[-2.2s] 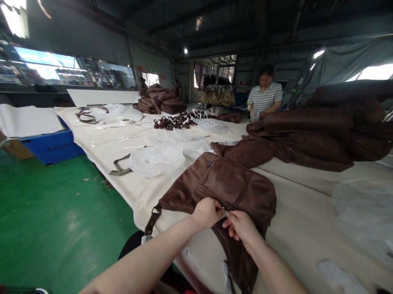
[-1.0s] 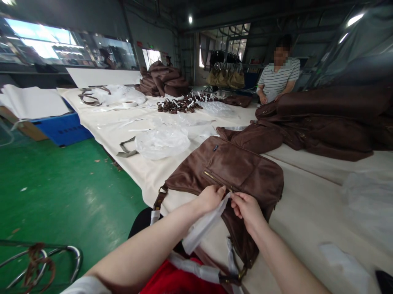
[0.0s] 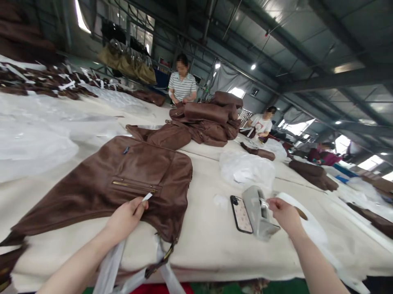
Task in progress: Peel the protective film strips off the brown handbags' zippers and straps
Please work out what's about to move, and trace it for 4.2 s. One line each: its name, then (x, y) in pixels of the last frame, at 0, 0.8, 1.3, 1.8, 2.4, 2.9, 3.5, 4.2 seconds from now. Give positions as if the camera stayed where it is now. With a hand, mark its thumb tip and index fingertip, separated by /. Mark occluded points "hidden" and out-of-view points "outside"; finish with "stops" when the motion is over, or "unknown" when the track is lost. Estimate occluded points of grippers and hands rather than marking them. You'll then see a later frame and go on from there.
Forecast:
brown handbag with front zip pockets: (135, 180) (131, 182) (144, 181) (145, 175) (150, 176) stops
long white protective sleeve: (114, 260) (114, 270) (96, 275) (93, 266) (102, 249) (110, 255) (133, 256) (122, 263)

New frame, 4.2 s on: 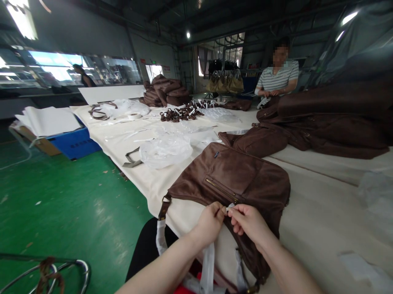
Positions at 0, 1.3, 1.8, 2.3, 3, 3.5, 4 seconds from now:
brown handbag with front zip pockets: (235, 181) (239, 184) (240, 174) (246, 164) (292, 187) hidden hidden
brown handbag with single zipper: (259, 142) (259, 142) (259, 142) (259, 142) (259, 142) (259, 142) (241, 137)
long white protective sleeve: (208, 260) (214, 244) (214, 244) (214, 244) (214, 244) (214, 244) hidden
left hand: (226, 207)/(225, 215) (178, 166)/(180, 169) (179, 170)/(182, 173) unknown

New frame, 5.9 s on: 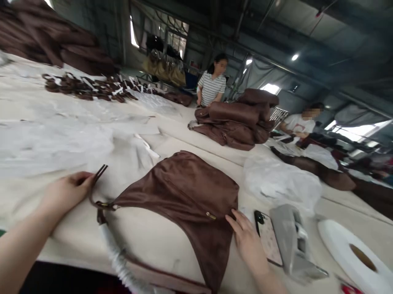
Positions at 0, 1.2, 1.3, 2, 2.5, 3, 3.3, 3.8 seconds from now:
brown handbag with single zipper: (187, 189) (202, 196) (198, 193) (190, 184) (190, 184) (190, 184) (190, 184) (193, 179)
small white protective wrap: hidden (231, 187) (217, 193) (217, 199) (216, 193) (218, 196) (218, 196) (208, 193)
left hand: (98, 176)/(97, 178) (180, 234)/(182, 198) (174, 233)/(177, 201) (221, 194)/(217, 204) (220, 189)/(215, 197) (220, 191)/(215, 198) (220, 191)/(215, 198) (210, 191)/(207, 195)
right hand: (242, 231)/(227, 216) (229, 197)/(230, 192) (222, 199)/(222, 195) (222, 201)/(218, 201) (259, 222)/(266, 216) (257, 223)/(265, 218) (252, 215)/(259, 210) (216, 208)/(215, 207)

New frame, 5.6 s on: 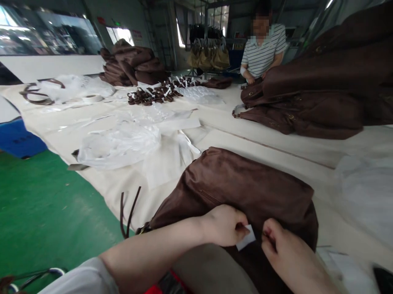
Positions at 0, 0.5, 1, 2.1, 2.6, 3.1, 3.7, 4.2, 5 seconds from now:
brown handbag with single zipper: (246, 196) (256, 198) (249, 193) (227, 188) (226, 190) (228, 190) (233, 190) (231, 191) (234, 189)
small white protective wrap: (246, 238) (249, 240) (250, 229) (249, 229) (249, 227) (250, 225) (250, 226) (245, 222) (247, 220)
left hand: (248, 232)/(247, 233) (250, 238)/(249, 234) (251, 229)/(251, 227) (255, 223)/(248, 230) (254, 223)/(247, 231) (253, 223)/(245, 231) (254, 224)/(248, 233) (250, 220)/(247, 226) (244, 222)/(250, 227)
right hand: (267, 236)/(266, 239) (269, 247)/(267, 254) unknown

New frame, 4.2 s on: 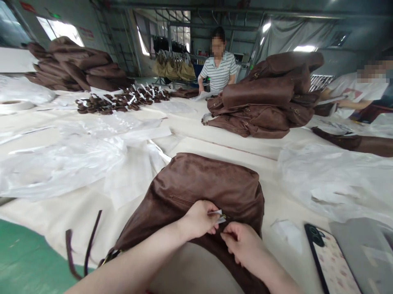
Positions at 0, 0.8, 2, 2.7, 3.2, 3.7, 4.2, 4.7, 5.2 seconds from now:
brown handbag with single zipper: (206, 192) (207, 189) (205, 191) (195, 192) (199, 192) (201, 196) (201, 191) (201, 192) (197, 195)
small white protective wrap: (219, 216) (220, 214) (221, 219) (222, 218) (223, 218) (222, 219) (221, 218) (221, 219) (226, 221)
piece of clear tape: hidden hidden hidden outside outside (318, 280) (225, 220) (223, 222) (226, 224)
left hand: (223, 214)/(221, 220) (217, 216)/(223, 219) (223, 213)/(223, 218) (223, 221)/(220, 224) (225, 223)/(220, 225) (218, 222)/(221, 219) (215, 220)/(220, 208) (218, 221)/(223, 222) (224, 224)/(229, 226)
right hand: (226, 228)/(224, 237) (226, 215)/(222, 207) (228, 222)/(221, 219) outside outside unknown

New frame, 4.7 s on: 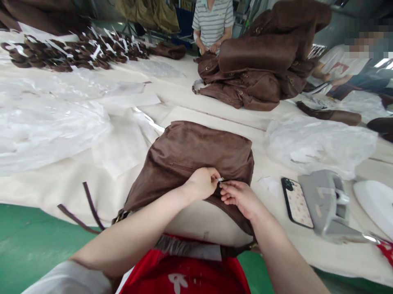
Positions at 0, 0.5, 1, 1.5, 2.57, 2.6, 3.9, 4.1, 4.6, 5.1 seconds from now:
brown handbag with single zipper: (200, 159) (197, 162) (200, 161) (199, 162) (198, 161) (198, 161) (205, 156) (206, 154) (205, 157) (203, 160)
left hand: (216, 181)/(220, 182) (223, 183)/(227, 184) (224, 185)/(222, 182) (217, 184)/(224, 184) (220, 181)/(223, 182) (220, 181)/(223, 182) (219, 174)/(224, 174) (218, 172)/(222, 173) (219, 178)/(218, 177) (222, 178)/(221, 178)
right hand: (220, 186)/(220, 188) (221, 184)/(223, 189) (231, 182)/(230, 186) (225, 182)/(227, 190) (223, 182)/(222, 187) (223, 182)/(222, 188) (223, 188)/(221, 189) (218, 186)/(215, 186) (224, 188)/(223, 192) (228, 179)/(230, 183)

